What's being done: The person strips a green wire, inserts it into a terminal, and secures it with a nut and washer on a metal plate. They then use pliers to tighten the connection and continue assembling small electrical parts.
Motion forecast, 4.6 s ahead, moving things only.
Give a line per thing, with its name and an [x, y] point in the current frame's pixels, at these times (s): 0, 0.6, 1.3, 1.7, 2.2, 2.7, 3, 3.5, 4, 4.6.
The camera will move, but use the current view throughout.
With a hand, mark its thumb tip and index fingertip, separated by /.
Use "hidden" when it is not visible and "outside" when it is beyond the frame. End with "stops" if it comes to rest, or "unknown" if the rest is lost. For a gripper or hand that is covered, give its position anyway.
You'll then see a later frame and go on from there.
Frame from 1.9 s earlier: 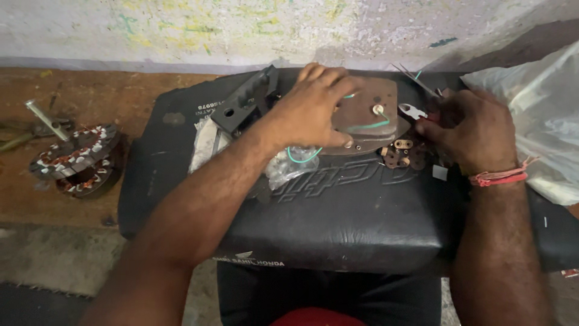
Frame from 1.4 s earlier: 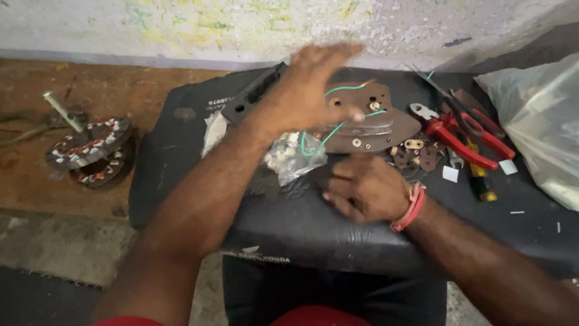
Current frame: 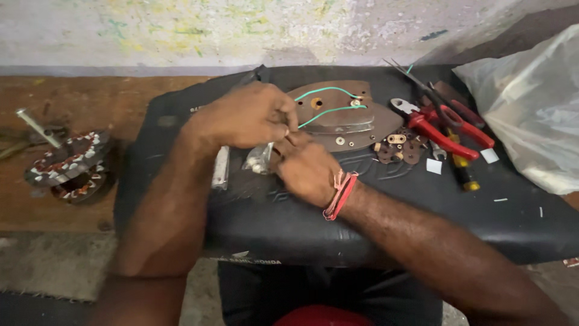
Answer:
small clear bag of parts: [261, 158] [277, 164] stops
white ceramic insulator bead: hidden [346, 103] [340, 99] [339, 92] stops
small terminal screw: hidden [345, 103] [336, 100] [344, 94] [344, 96] [337, 91] [341, 92] [348, 92] hidden hidden
left hand: [279, 132]/[290, 128] [339, 115]/[352, 95] [342, 113]/[336, 91] [336, 103]/[332, 87] [337, 101]/[329, 94] [341, 103]/[335, 87] [338, 98]/[333, 87] [336, 99]/[333, 93] [337, 98]/[334, 96] [336, 99]/[331, 98]
right hand: [281, 172]/[275, 160] [349, 110]/[355, 82] [348, 102]/[351, 90] [359, 91]/[356, 89] [345, 95]/[353, 102] [350, 95]/[353, 97] [350, 96]/[352, 99] [349, 97]/[354, 95] [353, 92]/[356, 103] [350, 98]/[352, 103]

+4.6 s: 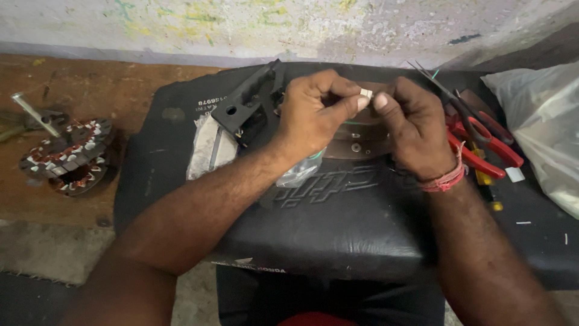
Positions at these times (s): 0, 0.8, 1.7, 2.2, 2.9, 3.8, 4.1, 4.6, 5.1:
white ceramic insulator bead: [369, 94] [367, 93] [369, 96] [369, 96] [357, 79] [374, 90] stops
white ceramic insulator bead: [364, 92] [361, 91] [364, 93] [362, 93] [351, 77] [367, 88] stops
small terminal screw: hidden [373, 96] [373, 98] [375, 101] [361, 83] [379, 95] hidden hidden hidden
left hand: [362, 100]/[357, 99] [362, 99]/[355, 99] [360, 101]/[355, 101] [360, 101]/[354, 101] [349, 86]/[340, 85] [363, 98]/[359, 91] stops
right hand: [378, 100]/[379, 106] [376, 106]/[384, 101] [382, 97]/[387, 94] [377, 105]/[385, 99] [353, 158]/[352, 150] [389, 94]/[391, 94] [383, 92]/[380, 104] [382, 96]/[384, 98] [383, 97]/[387, 97]

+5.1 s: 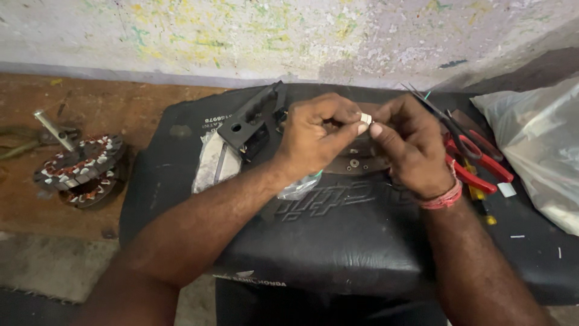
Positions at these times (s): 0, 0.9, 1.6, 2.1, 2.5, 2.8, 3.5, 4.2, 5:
tiny metal nut: hidden hidden [371, 124] hidden hidden hidden hidden [369, 129] [350, 188]
right hand: [376, 124]/[379, 124] [372, 123]/[368, 132] [371, 128]/[377, 125] [372, 127]/[382, 115] [382, 119]/[384, 109] [377, 126]/[371, 132] [378, 129]/[379, 127] [375, 134]/[379, 138] [367, 131]/[373, 126]

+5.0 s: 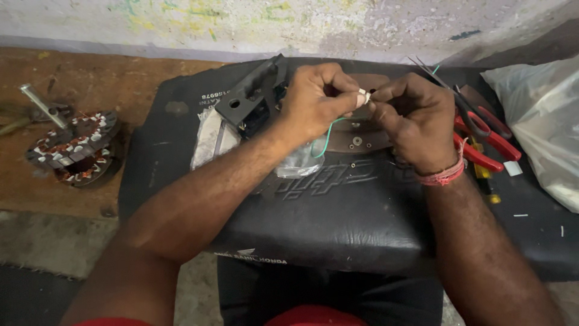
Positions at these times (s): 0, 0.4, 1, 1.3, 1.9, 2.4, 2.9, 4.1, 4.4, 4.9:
white ceramic insulator bead: [366, 97] [371, 103] [346, 146] stops
white ceramic insulator bead: [361, 92] [362, 94] [358, 85] [360, 83] [370, 104] [395, 97] [341, 172] stops
small terminal screw: [370, 100] [368, 99] [365, 92] [366, 90] [374, 105] [362, 85] [345, 82] [379, 98] [374, 96] [377, 91]
left hand: [361, 98]/[352, 97] [362, 99]/[356, 100] [353, 90]/[349, 87] [351, 85]/[350, 80] [362, 102]/[362, 102] [355, 80]/[354, 80] [344, 74]/[348, 63] [364, 100]/[367, 65] [365, 104]/[364, 95] [368, 97]/[364, 97]
right hand: [372, 105]/[379, 99] [364, 107]/[376, 97] [340, 159]/[334, 144] [374, 105]/[388, 98] [361, 114]/[380, 95] [382, 102]/[393, 99] [347, 186]/[342, 163] [385, 95]/[390, 96] [383, 97]/[379, 95] [386, 95]/[385, 90]

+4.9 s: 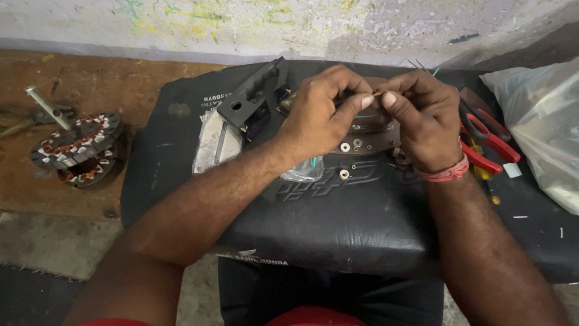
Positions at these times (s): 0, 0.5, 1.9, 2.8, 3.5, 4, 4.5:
green wire: [360, 116] [360, 116] [324, 139] [319, 137] [345, 90] [310, 143] [339, 94]
small terminal screw: [377, 92] [375, 94] [355, 102] [352, 106] hidden hidden hidden
left hand: [369, 99]/[364, 99] [368, 94]/[365, 95] [356, 89]/[354, 94] [356, 93]/[348, 100] [361, 98]/[355, 96] stops
right hand: [387, 97]/[385, 91] [384, 95]/[381, 92] [378, 102]/[385, 107] [375, 94]/[374, 67] [389, 88]/[381, 99] [374, 102]/[374, 91] [400, 82]/[396, 86]

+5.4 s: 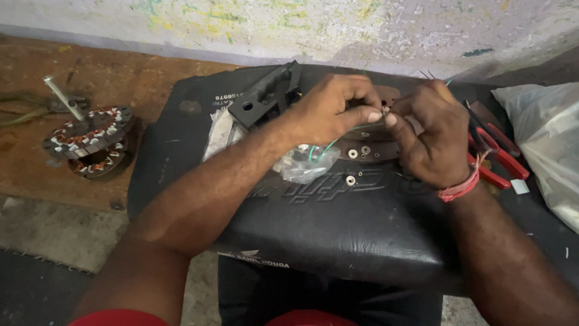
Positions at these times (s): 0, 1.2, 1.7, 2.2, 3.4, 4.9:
green wire: [329, 147] [342, 138] [382, 110] [389, 108] [390, 100] [337, 146]
left hand: [380, 116]/[375, 115] [369, 87]/[377, 86] [379, 102]/[375, 104] [385, 96]/[380, 98] [389, 93]/[384, 96] [372, 99]/[367, 105]
right hand: [389, 115]/[397, 114] [389, 112]/[400, 114] [386, 108]/[394, 110] [402, 102]/[410, 85] [402, 101]/[395, 118] [412, 93]/[421, 80]

